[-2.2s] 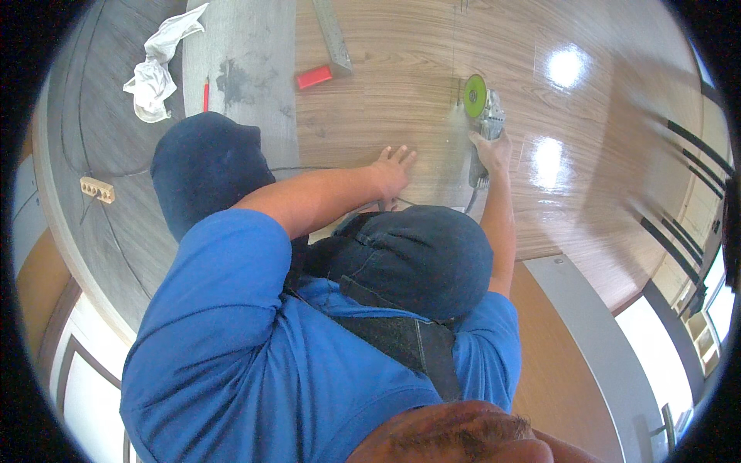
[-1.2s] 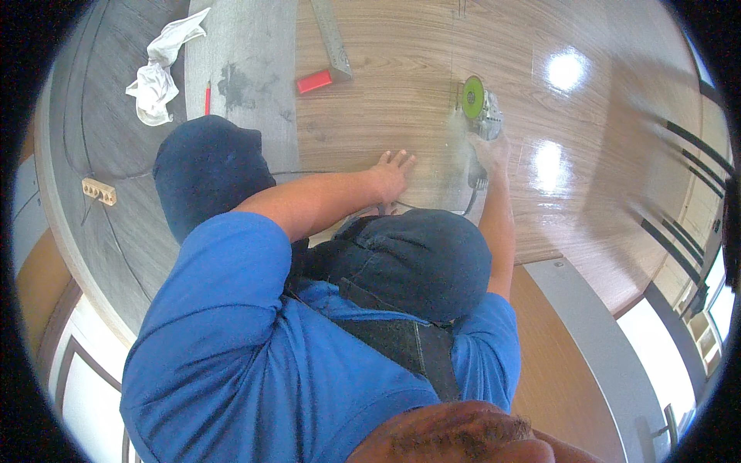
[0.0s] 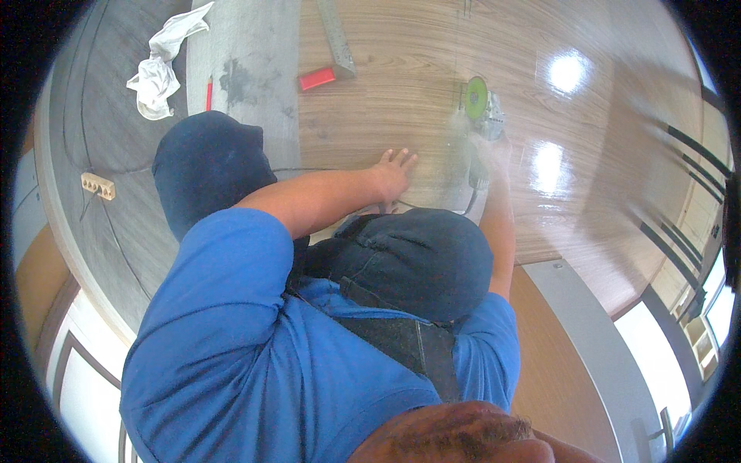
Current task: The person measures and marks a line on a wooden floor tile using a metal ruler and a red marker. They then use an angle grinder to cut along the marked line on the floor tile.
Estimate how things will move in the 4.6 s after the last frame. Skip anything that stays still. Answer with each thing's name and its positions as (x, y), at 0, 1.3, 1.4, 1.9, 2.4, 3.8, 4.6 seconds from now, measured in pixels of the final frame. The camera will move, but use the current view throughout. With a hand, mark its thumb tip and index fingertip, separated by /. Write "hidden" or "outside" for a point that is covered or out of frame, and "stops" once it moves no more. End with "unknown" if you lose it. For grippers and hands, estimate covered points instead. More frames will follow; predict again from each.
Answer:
angle grinder with green disc: (486, 127) (487, 105) (471, 86) (345, 3) (193, 3) (131, 274) (125, 257)
white cloth rag: (161, 64) (161, 64) (161, 64) (161, 64) (161, 64) (171, 69) outside
left hand: (389, 211)/(395, 190) (448, 178)/(438, 134) (454, 160)/(442, 124) (388, 69)/(388, 57) (286, 17)/(285, 13) (147, 275)/(148, 277) (140, 250)/(142, 254)
right hand: (474, 137)/(491, 125) (476, 95)/(476, 96) (462, 69)/(460, 71) (342, 4)/outside outside (175, 73)/(170, 52) outside

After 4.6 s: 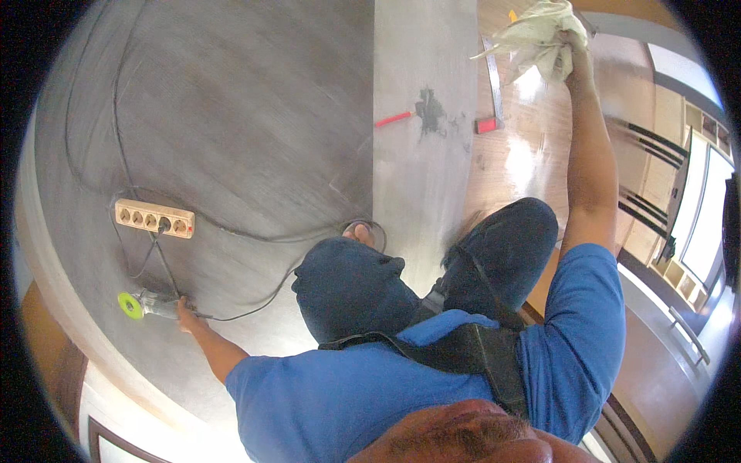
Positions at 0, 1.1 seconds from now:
angle grinder with green disc: (155, 307) (196, 317)
white cloth rag: (542, 38) (586, 171)
left hand: (183, 296)/(183, 301) (217, 222)/(176, 238)
right hand: (562, 30)/(556, 23) (611, 187)/(609, 173)

